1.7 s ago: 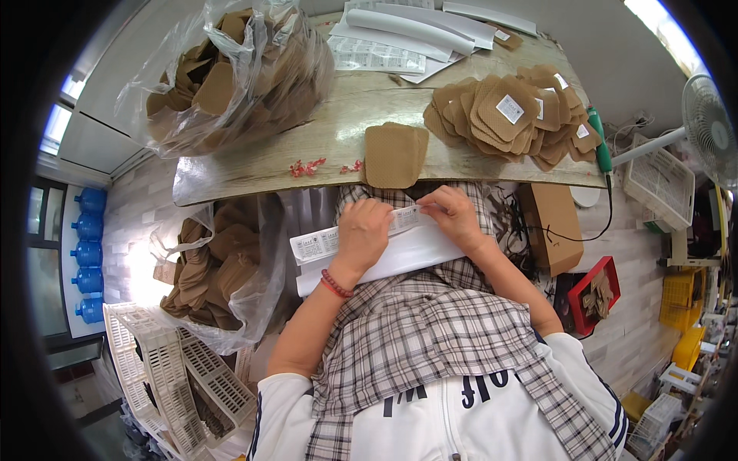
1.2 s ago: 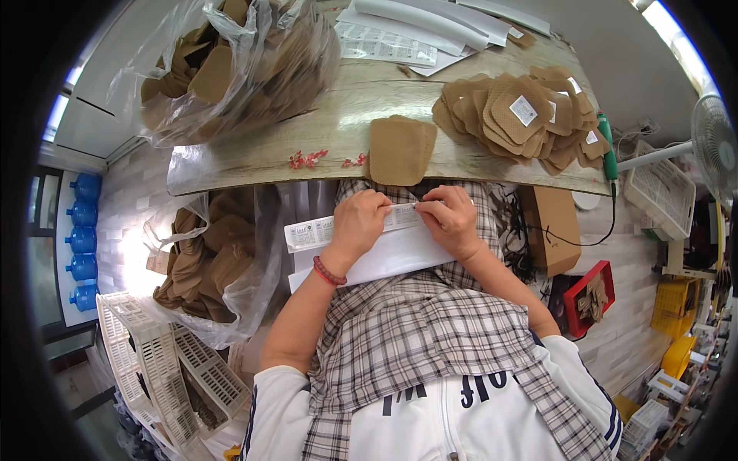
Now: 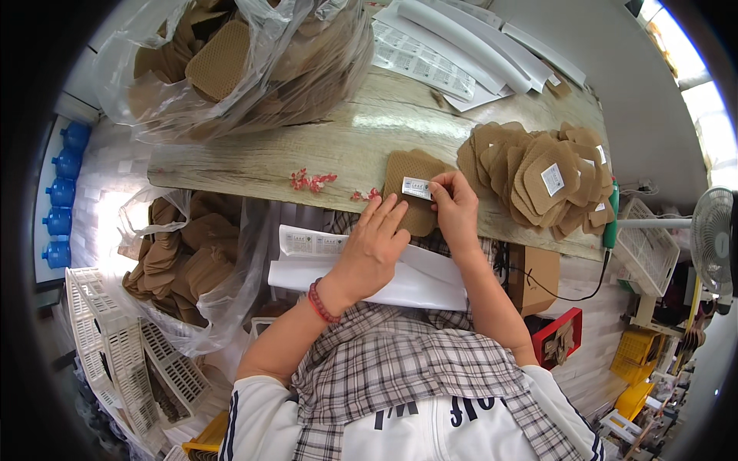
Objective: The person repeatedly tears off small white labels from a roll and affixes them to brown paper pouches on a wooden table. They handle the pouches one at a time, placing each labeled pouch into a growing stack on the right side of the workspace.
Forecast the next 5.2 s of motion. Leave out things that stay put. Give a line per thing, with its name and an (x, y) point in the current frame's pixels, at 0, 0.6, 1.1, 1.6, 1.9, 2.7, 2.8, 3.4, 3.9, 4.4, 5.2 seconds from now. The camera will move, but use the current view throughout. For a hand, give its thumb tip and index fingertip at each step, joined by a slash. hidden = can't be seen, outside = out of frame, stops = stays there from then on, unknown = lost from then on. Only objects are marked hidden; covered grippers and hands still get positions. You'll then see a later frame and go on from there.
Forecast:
white label backing sheet: (369, 270) (369, 270) (369, 270) (369, 270) (369, 270) (403, 273) (402, 279) (395, 289) (394, 289) (389, 274) (389, 274)
brown paper pouch: (412, 194) (412, 193) (410, 194) (407, 189) (408, 185) (565, 168) (557, 168) stops
small white printed label: (417, 188) (417, 189) (411, 193) (408, 187) (409, 182) (562, 165) stops
small white printed label: hidden hidden hidden hidden hidden hidden hidden (400, 259) (414, 269) (431, 195) (426, 199)
small white printed label: (297, 241) (297, 241) (297, 241) (297, 241) (297, 241) (316, 273) (321, 276) (317, 268) (318, 258) (331, 238) (331, 238)
left hand: (392, 241)/(394, 240) (395, 239)/(397, 240) (392, 240)/(396, 238) (393, 233)/(393, 233) (396, 229)/(394, 228) (411, 239)/(411, 236) (414, 243)/(414, 241) (390, 249)/(387, 248) (391, 252)/(390, 250) (397, 246)/(400, 244) (398, 244)/(400, 246)
right hand: (433, 183)/(433, 185) (431, 186)/(434, 186) (431, 190)/(438, 172) (431, 179)/(435, 176) (426, 181)/(432, 178) (560, 171)/(596, 158) (479, 218)/(497, 194) (426, 260)/(424, 258) (430, 276)/(435, 276) (445, 192)/(444, 195) (440, 196)/(442, 198)

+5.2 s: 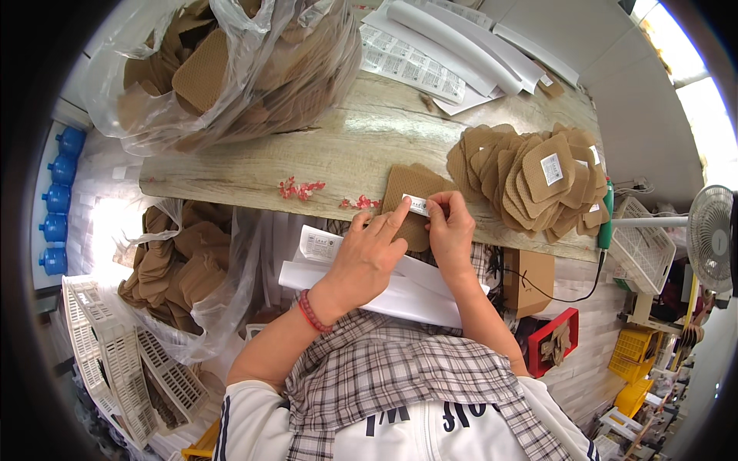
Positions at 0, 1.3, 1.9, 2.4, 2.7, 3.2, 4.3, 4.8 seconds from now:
white label backing sheet: (378, 280) (378, 280) (378, 280) (415, 289) (407, 294) (411, 302) (419, 298) (419, 298)
brown paper pouch: (412, 207) (411, 204) (428, 198) (531, 176) stops
small white printed label: (416, 205) (411, 202) (431, 197) (532, 176) stops
small white printed label: (318, 245) (318, 245) (318, 245) (338, 268) (399, 269) (399, 271) (420, 223) (420, 224)
left hand: (387, 251)/(390, 253) (392, 243)/(390, 242) (393, 249)/(391, 248) (412, 257)/(407, 257) (391, 264)/(387, 261) (385, 262)/(382, 260) (395, 266)/(390, 261) (393, 263)/(391, 259)
right hand: (430, 202)/(433, 203) (427, 198)/(429, 196) (440, 191)/(465, 152) (436, 250)/(443, 230) (424, 264)/(424, 260) (420, 272)/(417, 273) (434, 217)/(434, 219) (434, 218)/(434, 220)

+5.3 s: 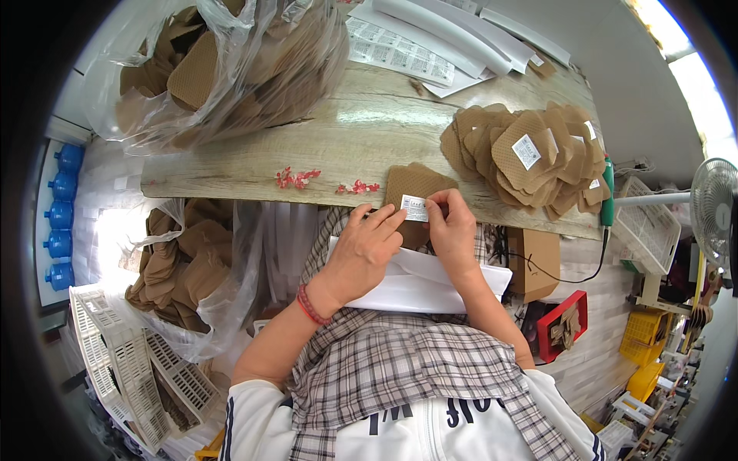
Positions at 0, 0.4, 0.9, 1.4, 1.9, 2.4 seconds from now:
brown paper pouch: (413, 207) (412, 207) (415, 199) (411, 191) stops
small white printed label: (415, 209) (410, 208) (411, 196) (411, 186) (411, 181) (411, 180)
left hand: (393, 247)/(390, 245) (391, 245)/(390, 241) (395, 237)/(391, 234) (397, 233)/(392, 231) (399, 231)/(394, 225) (399, 229)/(395, 223)
right hand: (427, 203)/(432, 204) (427, 205)/(433, 192) (448, 190)/(451, 181) (432, 180)/(435, 177) (430, 173)/(439, 160) (427, 175)/(437, 162)

